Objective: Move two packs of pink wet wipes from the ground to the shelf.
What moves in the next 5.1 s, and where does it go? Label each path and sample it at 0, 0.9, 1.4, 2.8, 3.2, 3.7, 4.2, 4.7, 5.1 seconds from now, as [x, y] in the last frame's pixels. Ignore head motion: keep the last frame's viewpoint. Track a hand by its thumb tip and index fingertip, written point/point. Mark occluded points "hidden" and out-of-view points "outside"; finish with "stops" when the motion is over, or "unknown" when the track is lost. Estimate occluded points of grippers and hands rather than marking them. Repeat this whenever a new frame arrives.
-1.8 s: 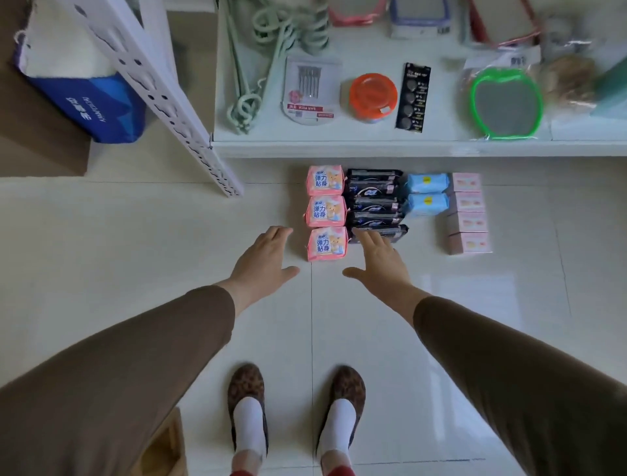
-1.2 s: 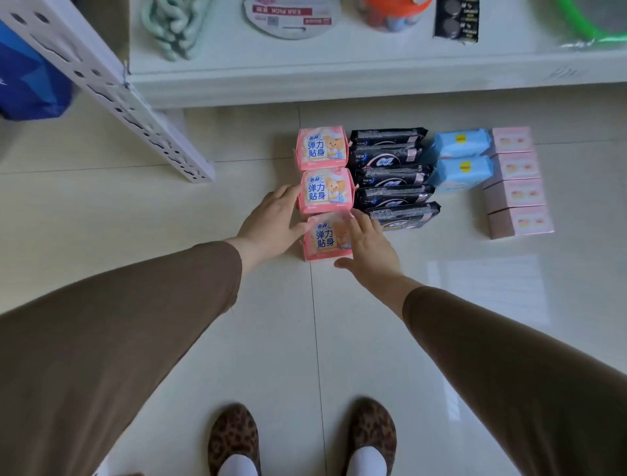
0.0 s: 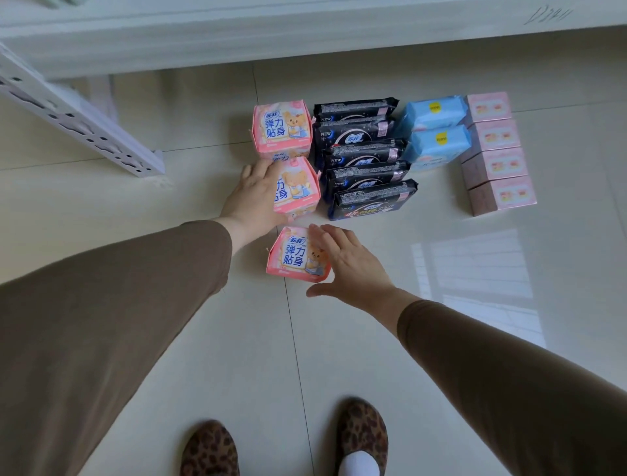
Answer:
pink wet wipes pack: [293, 186] outside hidden hidden hidden hidden hidden hidden hidden
left hand: [291, 218]/[281, 161] [38, 148]/outside unknown

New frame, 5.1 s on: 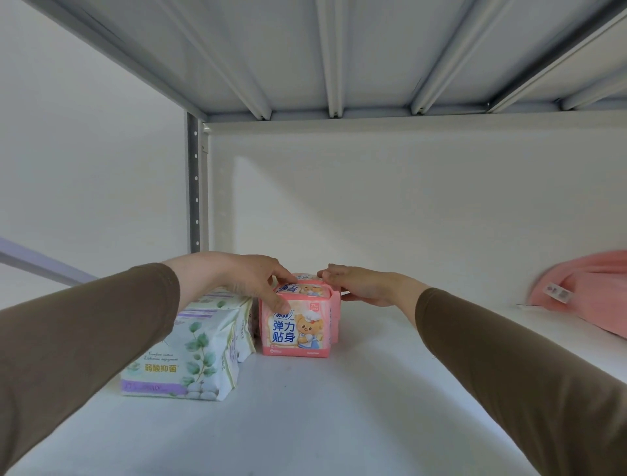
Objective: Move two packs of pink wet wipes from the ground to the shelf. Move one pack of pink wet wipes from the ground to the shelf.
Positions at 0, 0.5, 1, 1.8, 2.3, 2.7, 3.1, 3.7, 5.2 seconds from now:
pink wet wipes pack: [328, 295] [311, 284] [311, 284] hidden hidden hidden hidden hidden hidden
left hand: [292, 308]/[297, 281] [284, 290]/[285, 244] [274, 346]/[279, 263] unknown
right hand: [320, 276]/[315, 281] [321, 276]/[324, 266] [327, 351]/[332, 277] unknown

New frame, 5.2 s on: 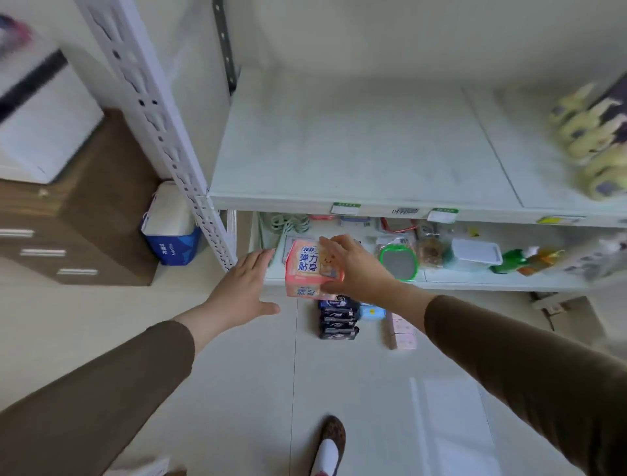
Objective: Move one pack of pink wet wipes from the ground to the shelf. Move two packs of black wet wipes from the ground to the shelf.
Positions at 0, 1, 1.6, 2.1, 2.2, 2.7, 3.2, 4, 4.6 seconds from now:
pink wet wipes pack: [312, 268] hidden hidden outside outside outside outside stops

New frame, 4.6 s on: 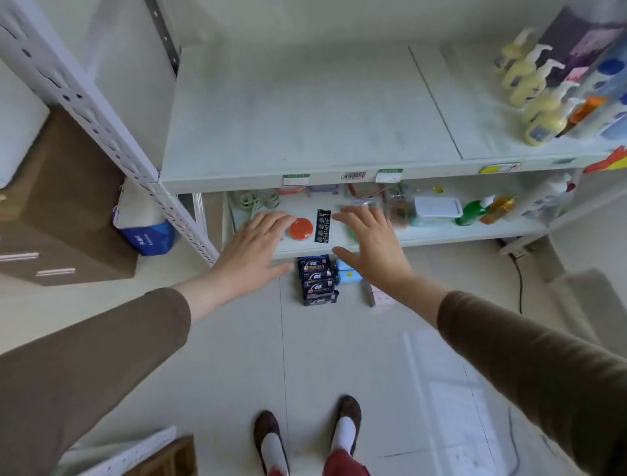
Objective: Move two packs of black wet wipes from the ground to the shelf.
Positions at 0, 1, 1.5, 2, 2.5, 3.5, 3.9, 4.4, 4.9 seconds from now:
black wet wipes pack: [319, 298] [319, 298] [319, 298] [325, 302] [346, 284] outside hidden hidden outside
black wet wipes pack: [318, 288] [318, 288] [318, 288] [319, 290] [321, 274] outside hidden hidden outside
left hand: [293, 263]/[292, 215] [302, 295]/[302, 281] [308, 285]/[308, 277] [309, 291]/[307, 286] [308, 273]/[309, 272] outside unknown
right hand: [336, 250]/[336, 218] [334, 300]/[336, 286] [329, 300]/[330, 289] [337, 306]/[335, 303] [363, 287]/[361, 288] outside unknown

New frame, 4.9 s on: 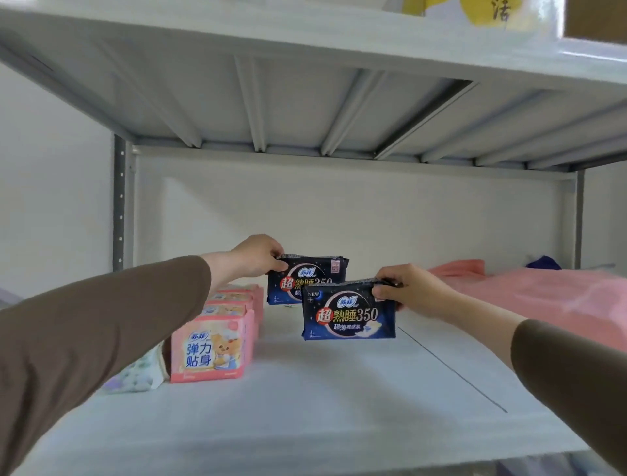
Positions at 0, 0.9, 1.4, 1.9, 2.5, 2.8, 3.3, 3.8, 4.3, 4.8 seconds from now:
black wet wipes pack: [349, 310] [304, 307] [293, 307] [290, 308] [288, 308] [288, 307] [289, 309] [289, 309] [289, 309] hidden
black wet wipes pack: [307, 278] [291, 288] [288, 286] [288, 286] [288, 286] [288, 286] hidden hidden hidden hidden
left hand: [286, 266]/[275, 269] [276, 287]/[274, 286] [268, 284]/[274, 292] [281, 295]/[273, 294] [277, 295]/[273, 287] [278, 294]/[274, 281] [280, 285]/[277, 259] [283, 333]/[277, 277] outside/[261, 459] unknown
right hand: [373, 292]/[379, 295] [323, 295]/[330, 295] [311, 292]/[320, 293] [311, 291]/[314, 286] [305, 290]/[308, 283] [305, 286]/[310, 280] [307, 282]/[317, 268] [322, 326]/[326, 284] outside/[332, 470] outside

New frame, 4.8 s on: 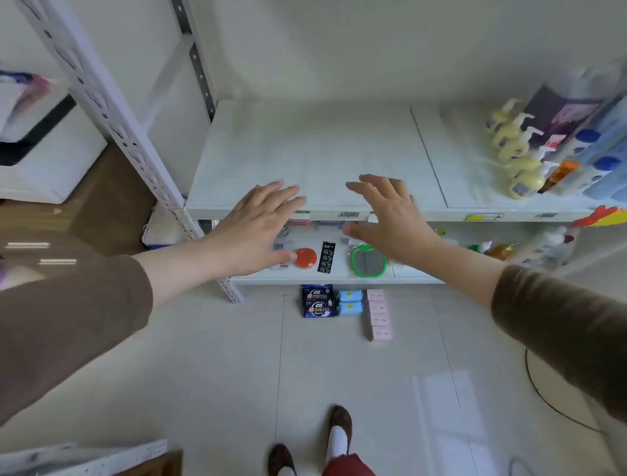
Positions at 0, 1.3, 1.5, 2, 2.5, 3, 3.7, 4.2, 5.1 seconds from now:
black wet wipes pack: [319, 308] [319, 308] [319, 308] [312, 315] [313, 326] [322, 334] [433, 260] outside outside
black wet wipes pack: [317, 296] [317, 296] [317, 296] [317, 298] [317, 302] [311, 314] [355, 252] [441, 43] outside
left hand: [301, 251]/[302, 192] [303, 313]/[303, 299] [306, 304]/[305, 293] [309, 296]/[310, 288] [309, 308]/[307, 295] [303, 315]/[303, 309] [341, 249]/[346, 238] [404, 38]/[415, 21] outside
right hand: [344, 225]/[350, 182] [325, 319]/[330, 307] [322, 318]/[326, 303] [324, 319]/[324, 305] [316, 333]/[324, 323] [327, 339]/[329, 338] [453, 263]/[455, 265] outside outside

